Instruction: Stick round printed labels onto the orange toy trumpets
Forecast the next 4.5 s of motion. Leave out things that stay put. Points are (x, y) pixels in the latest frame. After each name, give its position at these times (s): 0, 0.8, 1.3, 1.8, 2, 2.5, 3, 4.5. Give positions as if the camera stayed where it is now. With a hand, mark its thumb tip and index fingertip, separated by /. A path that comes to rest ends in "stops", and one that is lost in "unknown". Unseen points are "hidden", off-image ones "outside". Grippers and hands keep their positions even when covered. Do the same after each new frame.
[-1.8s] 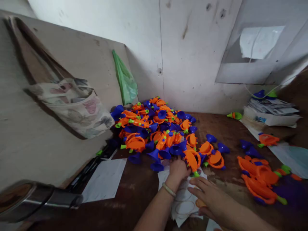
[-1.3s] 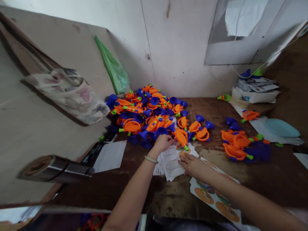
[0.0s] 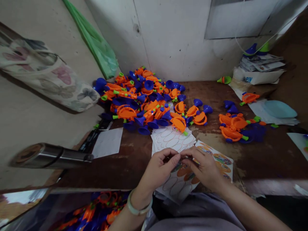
partly used sticker sheet: (179, 181) (175, 175) (177, 175) (176, 176) (171, 153) (171, 142) (171, 141) (161, 135)
orange toy trumpet with blue bell: (178, 123) (178, 123) (178, 123) (178, 123) (178, 123) (179, 119) (185, 115) (174, 147)
orange oval sticker: hidden hidden hidden hidden hidden (177, 108) (187, 111) (177, 149)
colourful oval sticker: hidden hidden hidden hidden hidden hidden (191, 99) (197, 117)
left hand: (184, 156)/(181, 162) (178, 153)/(177, 158) (183, 149)/(179, 145) (179, 144)/(176, 140) (169, 130)/(171, 129) (182, 154)/(182, 143) (181, 154)/(183, 140) (178, 157)/(169, 143)
right hand: (184, 157)/(178, 158) (185, 179)/(180, 186) (188, 160)/(181, 150) (194, 175)/(184, 177) (199, 164)/(193, 158) (180, 121)/(181, 106) (180, 120)/(189, 101) (184, 142)/(203, 121)

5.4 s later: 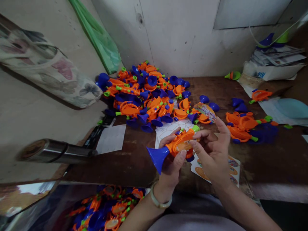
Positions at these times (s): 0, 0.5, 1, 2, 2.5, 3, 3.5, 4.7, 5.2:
sheet of oval stickers: (229, 169) (229, 169) (229, 169) (229, 169) (229, 169) (229, 169) (229, 169) (229, 169) (214, 163)
orange toy trumpet with blue bell: (179, 144) (178, 143) (178, 143) (146, 190) (154, 182) (156, 184) (162, 179) (160, 182) hidden
orange oval sticker: (183, 146) (183, 145) (183, 146) (150, 185) hidden hidden hidden hidden hidden
colourful oval sticker: (206, 111) (205, 111) (203, 111) (149, 142) (145, 183) (166, 188) (166, 179) (163, 185) hidden
left hand: (182, 152)/(173, 139) (180, 149)/(173, 141) (179, 149)/(172, 141) (150, 201)/(148, 181) (164, 206)/(151, 174) (157, 198)/(155, 176) (168, 198)/(159, 176) (159, 191)/(158, 186) unknown

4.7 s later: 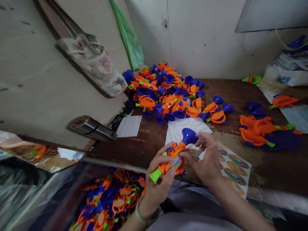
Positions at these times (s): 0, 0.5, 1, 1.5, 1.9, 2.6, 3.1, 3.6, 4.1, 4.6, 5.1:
sheet of oval stickers: (232, 169) (223, 163) (230, 156) (228, 163) (224, 173) (213, 144) (207, 155) (213, 163) (215, 151) (205, 147) (196, 136)
orange oval sticker: hidden hidden hidden hidden hidden hidden hidden hidden hidden (193, 174) (216, 136)
colourful oval sticker: hidden hidden hidden hidden hidden hidden hidden hidden hidden (194, 196) (232, 139)
colourful oval sticker: hidden hidden hidden hidden hidden hidden hidden hidden hidden (199, 160) (192, 144)
orange oval sticker: hidden hidden hidden hidden hidden hidden hidden hidden hidden (210, 163) (198, 149)
right hand: (185, 146)/(193, 138) (231, 185)/(213, 167) (248, 172)/(234, 168) (247, 186)/(230, 175) (245, 173)/(233, 173) (222, 158)/(216, 149) (207, 160)/(202, 156) (213, 169)/(201, 168) (208, 153)/(210, 135) (202, 201)/(194, 198) (221, 123)/(214, 110)

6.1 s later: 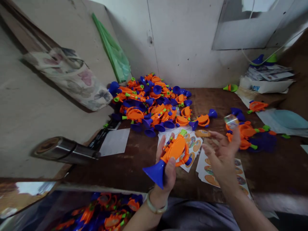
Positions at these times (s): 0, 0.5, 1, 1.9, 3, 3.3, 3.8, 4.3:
orange toy trumpet with blue bell: (175, 151) (184, 156) (184, 157) (182, 156) (183, 158) (187, 163) (186, 162) (204, 142)
orange oval sticker: (203, 133) (197, 152) (197, 154) (196, 154) (194, 163) (191, 171) (188, 168) (202, 145)
colourful oval sticker: (231, 121) (218, 124) (212, 125) (210, 126) (221, 131) (215, 131) (214, 126) (220, 122)
left hand: (171, 158)/(162, 137) (193, 189)/(181, 146) (194, 171)/(183, 152) (190, 166)/(183, 152) (183, 171)/(177, 153) (190, 178)/(185, 162) (186, 174)/(181, 157) (186, 165)/(186, 150)
right hand: (201, 144)/(231, 126) (188, 157)/(220, 130) (189, 156)/(216, 130) (188, 157)/(214, 131) (200, 157)/(227, 137) (194, 151)/(218, 135) (193, 146)/(219, 129) (206, 141)/(222, 129)

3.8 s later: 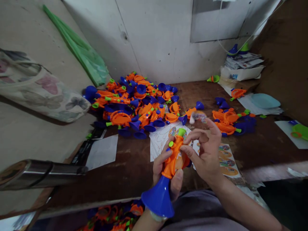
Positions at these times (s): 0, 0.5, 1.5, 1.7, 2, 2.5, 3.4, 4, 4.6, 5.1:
sheet of oval stickers: (169, 137) (169, 137) (169, 137) (169, 137) (169, 137) (169, 137) (169, 137) (176, 143) (175, 148) (168, 157)
orange toy trumpet with blue bell: (175, 158) (191, 135) (172, 150) (171, 149) (171, 148) (170, 148) (170, 151) (133, 165) (131, 166) (131, 166)
orange oval sticker: (179, 163) (190, 138) hidden hidden hidden hidden hidden hidden (130, 166) (130, 166)
colourful oval sticker: (199, 117) (204, 113) (183, 151) (183, 151) (182, 150) (182, 151) (175, 156) hidden hidden hidden
colourful oval sticker: hidden hidden hidden hidden hidden hidden hidden (178, 151) (176, 160) (176, 161)
orange oval sticker: hidden hidden hidden hidden hidden hidden hidden (184, 154) (184, 164) (183, 165)
left hand: (179, 169)/(172, 154) (178, 160)/(177, 146) (180, 165)/(167, 146) (176, 160)/(168, 145) (174, 159)/(167, 145) (172, 158)/(165, 146) (173, 165)/(165, 153) (143, 170)/(141, 157) (165, 155)/(166, 144) (168, 155)/(165, 145)
right hand: (181, 141)/(204, 120) (193, 133)/(207, 119) (177, 153)/(189, 147) (177, 154)/(188, 147) (177, 153)/(188, 146) (176, 154)/(185, 147) (179, 145)/(187, 132) (185, 145)/(185, 130) (191, 134)/(191, 128) (180, 153)/(179, 153)

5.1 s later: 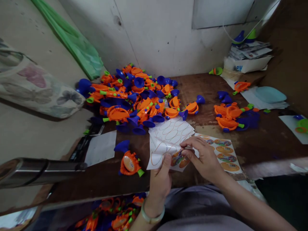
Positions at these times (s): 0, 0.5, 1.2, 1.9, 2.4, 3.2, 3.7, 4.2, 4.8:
sheet of oval stickers: (168, 154) (172, 147) (167, 147) (166, 143) (166, 144) (170, 131) stops
orange toy trumpet with blue bell: (192, 108) (192, 108) (192, 108) (192, 108) (192, 108) (192, 108) (189, 107) (168, 144) (175, 149)
colourful oval sticker: (176, 158) (179, 159) (175, 157) (180, 123) (186, 149) (220, 79) (208, 67) (200, 99) (202, 110)
orange oval sticker: (184, 162) (187, 163) (183, 163) (179, 156) (177, 162) (209, 87) (188, 80) (176, 151) (180, 151)
left hand: (169, 152)/(165, 142) (168, 151)/(166, 141) (168, 145)/(164, 140) (160, 141)/(155, 136) (165, 139)/(162, 137) (166, 136)/(155, 127) (184, 139)/(173, 127) (164, 143)/(160, 134) (181, 166)/(168, 143)
right hand: (181, 150)/(180, 149) (187, 148)/(180, 147) (186, 151)/(179, 151) (186, 151)/(188, 132) (188, 155)/(181, 161) (202, 102)/(221, 82) (189, 106)/(188, 90) (180, 144)/(195, 116) (180, 149)/(211, 116)

